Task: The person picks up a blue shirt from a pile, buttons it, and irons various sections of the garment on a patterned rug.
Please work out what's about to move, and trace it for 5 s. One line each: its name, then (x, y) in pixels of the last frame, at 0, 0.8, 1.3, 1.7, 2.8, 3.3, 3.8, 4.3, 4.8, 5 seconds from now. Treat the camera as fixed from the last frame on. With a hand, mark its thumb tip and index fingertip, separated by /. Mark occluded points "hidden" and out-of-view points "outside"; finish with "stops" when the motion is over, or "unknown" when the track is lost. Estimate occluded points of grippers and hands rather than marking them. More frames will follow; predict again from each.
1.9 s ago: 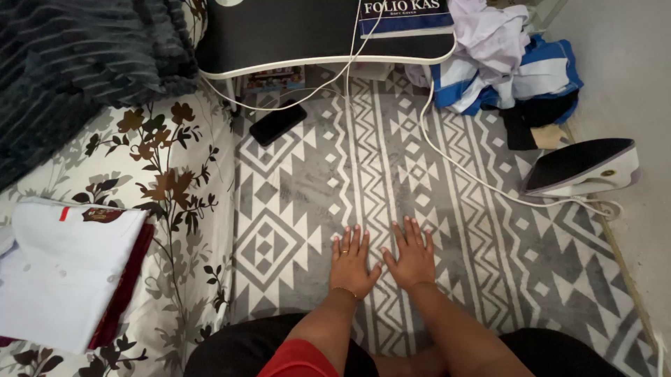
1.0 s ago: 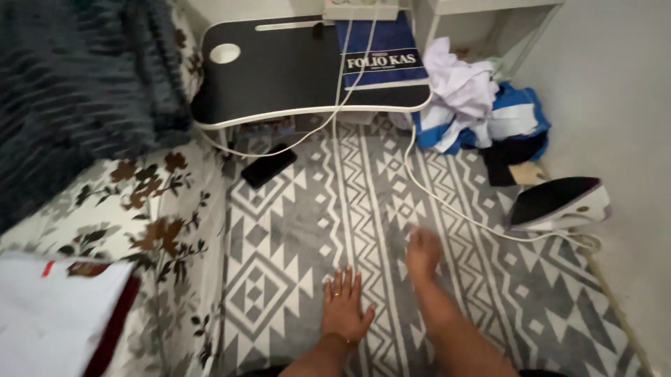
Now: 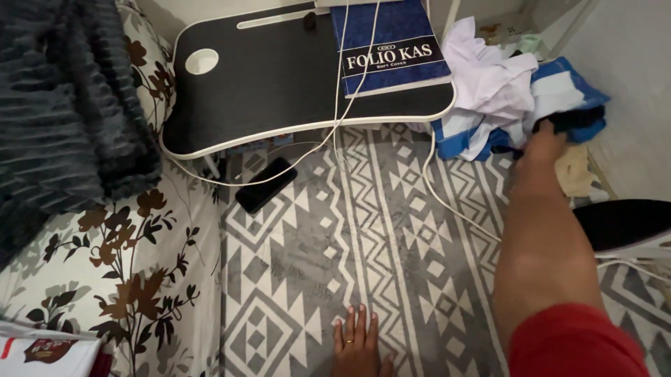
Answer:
blue sleeveless button-up shirt with badge: (583, 128) (544, 89) (536, 99) (418, 361) outside outside outside (435, 367) (433, 367) outside
left hand: (392, 358)/(371, 314) (390, 357)/(370, 316) (393, 350)/(370, 309) (332, 356)/(346, 337) outside outside outside outside outside/(398, 375) outside
right hand: (564, 123)/(552, 127) (591, 4)/outside (641, 152)/(636, 127) outside/(495, 357) outside outside outside/(430, 368) (438, 359)/(441, 351) (432, 361)/(431, 359) outside

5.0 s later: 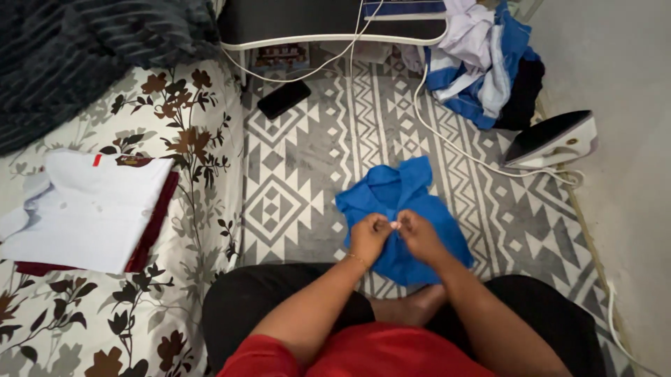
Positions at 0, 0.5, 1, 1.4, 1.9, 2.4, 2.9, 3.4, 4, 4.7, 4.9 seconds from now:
blue sleeveless button-up shirt with badge: (401, 218) (396, 223) (394, 226) (389, 224) (410, 257) (404, 233) (375, 228) (440, 273) (422, 253) (419, 235) (427, 237)
left hand: (396, 226)/(387, 223) (391, 238)/(386, 238) (392, 239)/(390, 243) (375, 219)/(373, 221) (365, 206)/(340, 183) (353, 215)/(363, 216) (396, 237)/(383, 235) (426, 305)/(438, 287) (340, 213)/(299, 190) (392, 237)/(384, 225) (420, 215)/(425, 207)
right hand: (395, 226)/(397, 225) (399, 235)/(397, 234) (399, 238)/(395, 238) (387, 262)/(394, 231) (435, 219)/(431, 234) (464, 211)/(480, 204) (388, 246)/(387, 248) (400, 223)/(390, 219) (424, 268)/(426, 252) (427, 222)/(424, 215) (423, 213)/(417, 209)

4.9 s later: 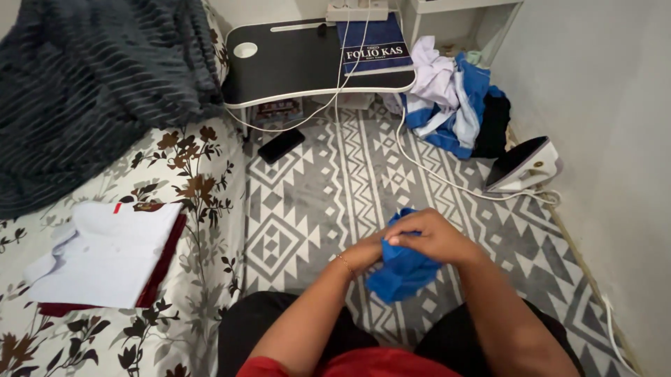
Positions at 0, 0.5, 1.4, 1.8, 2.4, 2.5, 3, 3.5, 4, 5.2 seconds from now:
blue sleeveless button-up shirt with badge: (404, 264) (387, 251) (405, 250) (411, 211) (382, 228) (386, 229) (348, 262) (383, 241) (366, 252) (372, 253)
left hand: (399, 244)/(405, 237) (373, 216)/(395, 220) (377, 222)/(377, 228) (381, 217)/(369, 209) (345, 210)/(342, 196) (345, 209)/(340, 198) (366, 220)/(355, 213) (358, 217)/(348, 207) (378, 229)/(369, 217) (308, 225)/(300, 221)
right hand: (393, 241)/(389, 238) (402, 246)/(383, 235) (438, 235)/(456, 177) (432, 220)/(478, 172) (452, 204)/(448, 190) (462, 194)/(447, 191) (348, 300)/(341, 287) (419, 230)/(405, 242) (362, 265)/(352, 267) (463, 252)/(469, 234)

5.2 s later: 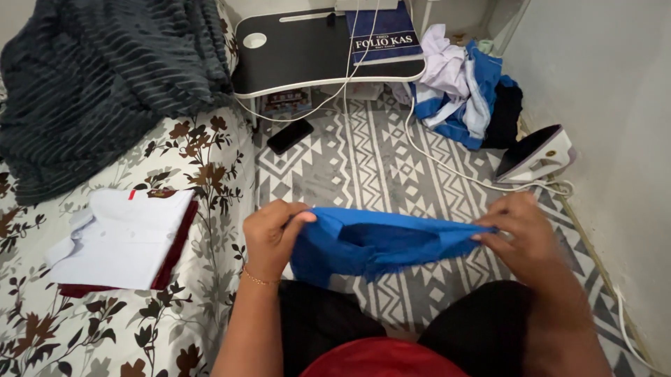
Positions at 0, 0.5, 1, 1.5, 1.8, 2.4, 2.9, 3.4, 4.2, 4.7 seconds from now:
blue sleeveless button-up shirt with badge: (377, 241) (386, 214) (383, 212) (389, 235) (389, 233) stops
left hand: (313, 212)/(305, 209) (337, 164)/(320, 145) (335, 264)/(322, 229) (339, 289)/(338, 280) (380, 258)/(378, 254) (384, 255)/(387, 255) (387, 252)/(388, 252) stops
right hand: (470, 239)/(477, 221) (453, 166)/(462, 151) (396, 280)/(402, 252) (445, 279)/(439, 272) (391, 257)/(400, 253) (403, 261)/(403, 256) (399, 257)/(397, 252) (398, 254)/(394, 251) (392, 251)/(393, 251) (389, 254)/(390, 248)

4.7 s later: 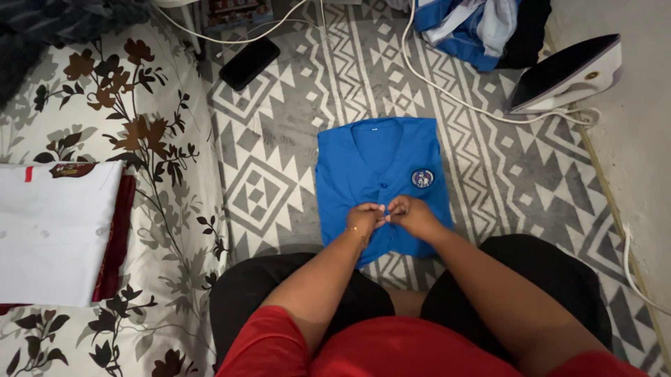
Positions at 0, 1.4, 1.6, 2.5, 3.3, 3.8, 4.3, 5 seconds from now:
left hand: (384, 209)/(382, 207) (380, 208)/(378, 195) (376, 226)/(377, 220) (396, 244)/(389, 242) (396, 241)/(393, 238) (388, 228)/(389, 227) (385, 230)/(384, 231) (388, 226)/(384, 220)
right hand: (387, 218)/(388, 210) (387, 223)/(395, 220) (379, 244)/(399, 229) (400, 245)/(411, 238) (410, 237)/(404, 234) (398, 242)/(401, 240) (395, 246)/(396, 235) (398, 233)/(395, 233)

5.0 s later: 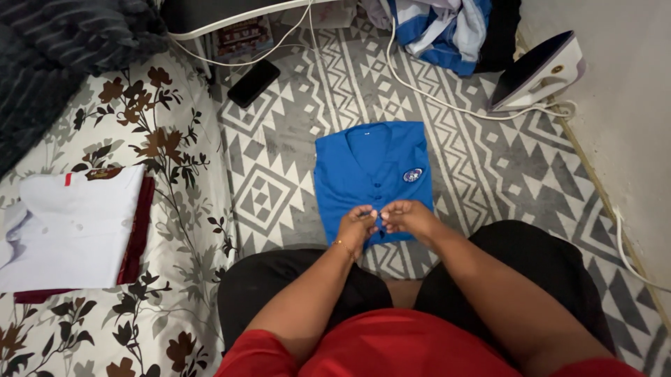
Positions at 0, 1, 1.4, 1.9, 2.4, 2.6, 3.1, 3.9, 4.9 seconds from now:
blue sleeveless button-up shirt with badge: (373, 183) (385, 177) (374, 178) (319, 128) (353, 126) (353, 126) (346, 118) (354, 135) (357, 141)
left hand: (376, 212)/(373, 208) (320, 192)/(316, 186) (258, 157)/(259, 141) (216, 117)/(223, 97) (405, 221)/(400, 191) (333, 171)/(332, 163) (296, 162)/(282, 148) (297, 169)/(293, 167) (285, 97)/(284, 92)
right hand: (383, 216)/(381, 216) (464, 165)/(469, 163) (488, 162)/(481, 144) (416, 50)/(405, 39) (449, 111)/(443, 108) (440, 174)/(435, 177) (396, 182)/(409, 179) (404, 183)/(407, 188) (454, 78)/(451, 79)

